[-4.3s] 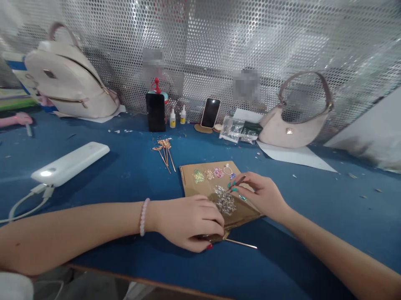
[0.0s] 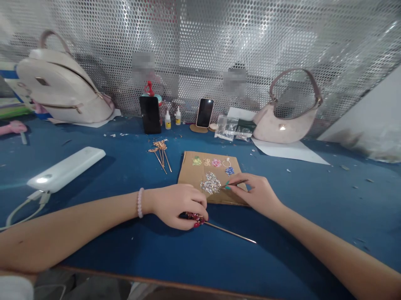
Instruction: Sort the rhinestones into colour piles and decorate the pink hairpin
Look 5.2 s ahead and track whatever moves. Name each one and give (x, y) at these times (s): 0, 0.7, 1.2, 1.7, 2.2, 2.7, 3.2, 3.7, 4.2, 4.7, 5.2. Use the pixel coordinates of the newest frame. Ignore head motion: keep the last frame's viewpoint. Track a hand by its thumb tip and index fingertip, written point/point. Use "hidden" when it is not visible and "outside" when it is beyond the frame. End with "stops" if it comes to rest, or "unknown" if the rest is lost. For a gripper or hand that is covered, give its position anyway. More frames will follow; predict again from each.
metal tweezers: (234, 183) (234, 181) (231, 172) (231, 176) (229, 176) (224, 182) (229, 174) (230, 177) stops
right hand: (231, 184)/(228, 186) (231, 183)/(228, 184) (229, 174)/(226, 174) (228, 178)/(226, 179) (225, 179)/(222, 180) (220, 185)/(218, 185) (227, 176)/(224, 177) (226, 179)/(223, 180) stops

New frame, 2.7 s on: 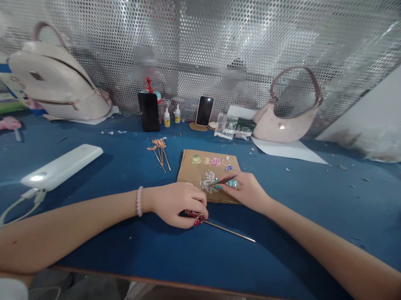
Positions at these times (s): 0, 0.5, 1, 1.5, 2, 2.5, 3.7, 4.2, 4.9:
metal tweezers: (223, 181) (229, 173) (229, 175) (231, 174) (229, 178) (229, 177) (221, 183) (229, 175) (229, 177)
right hand: (220, 183)/(217, 184) (226, 175)/(224, 175) (226, 177)/(222, 178) (228, 177)/(225, 178) (225, 179)/(223, 181) (227, 178)/(223, 180) (218, 184)/(216, 185) (225, 177)/(223, 178) (226, 179)/(223, 180)

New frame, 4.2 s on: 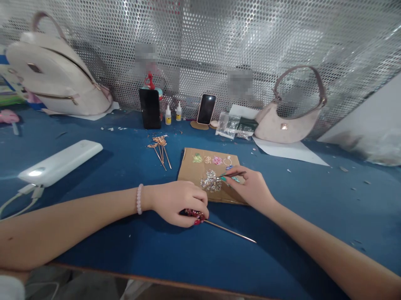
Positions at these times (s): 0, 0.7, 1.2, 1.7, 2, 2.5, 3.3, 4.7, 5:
metal tweezers: (230, 175) (230, 177) (229, 177) (230, 176) (231, 175) (231, 175) (220, 156) (223, 171) (224, 170)
right hand: (226, 177)/(224, 177) (227, 179)/(225, 179) (225, 179)/(221, 179) (228, 178)/(224, 179) (228, 177)/(224, 178) (228, 177)/(225, 179) (219, 158)/(216, 160) (218, 174)/(216, 175) (219, 173)/(217, 175)

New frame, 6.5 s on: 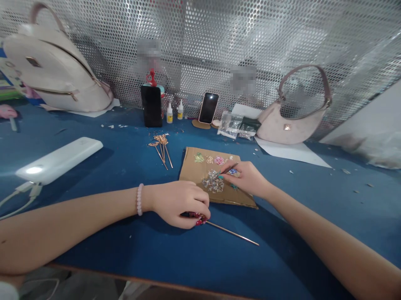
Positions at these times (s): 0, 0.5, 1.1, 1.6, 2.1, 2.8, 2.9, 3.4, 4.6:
metal tweezers: (226, 170) (230, 162) (235, 156) (234, 157) (233, 159) (226, 159) (228, 157) (228, 157) (222, 171)
right hand: (222, 174)/(220, 176) (223, 165)/(224, 167) (229, 159)/(232, 160) (231, 159)/(233, 161) (231, 162)/(232, 165) (224, 160)/(225, 165) (225, 160)/(226, 165) (226, 160)/(226, 164) (228, 176)/(227, 174)

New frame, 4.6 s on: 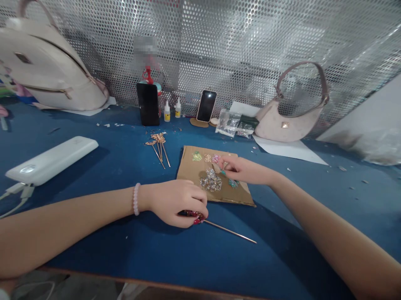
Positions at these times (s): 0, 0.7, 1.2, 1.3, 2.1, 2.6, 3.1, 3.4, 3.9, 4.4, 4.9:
metal tweezers: (219, 169) (217, 168) (217, 169) (217, 169) (223, 168) (224, 169) (225, 168) (228, 171) (225, 178) stops
right hand: (226, 174)/(225, 172) (224, 174)/(222, 172) (222, 173)/(219, 171) (222, 172)/(219, 170) (223, 165)/(220, 164) (225, 167)/(222, 165) (227, 166)/(222, 163) (232, 173)/(232, 169) (231, 181)/(234, 176) (230, 184)/(233, 179) (235, 185)/(236, 180)

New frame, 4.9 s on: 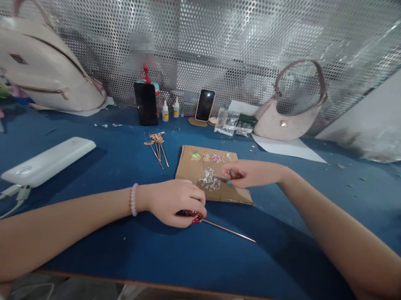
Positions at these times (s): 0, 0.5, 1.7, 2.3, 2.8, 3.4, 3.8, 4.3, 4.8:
metal tweezers: (223, 178) (226, 179) (227, 167) (228, 164) (228, 163) (227, 164) (226, 163) (223, 151) (219, 151)
right hand: (234, 184)/(235, 179) (238, 184)/(239, 181) (227, 172)/(222, 173) (226, 170)/(221, 171) (227, 169)/(222, 170) (226, 168)/(222, 170) (225, 168)/(223, 170) (223, 155)/(221, 157) (220, 155)/(218, 157)

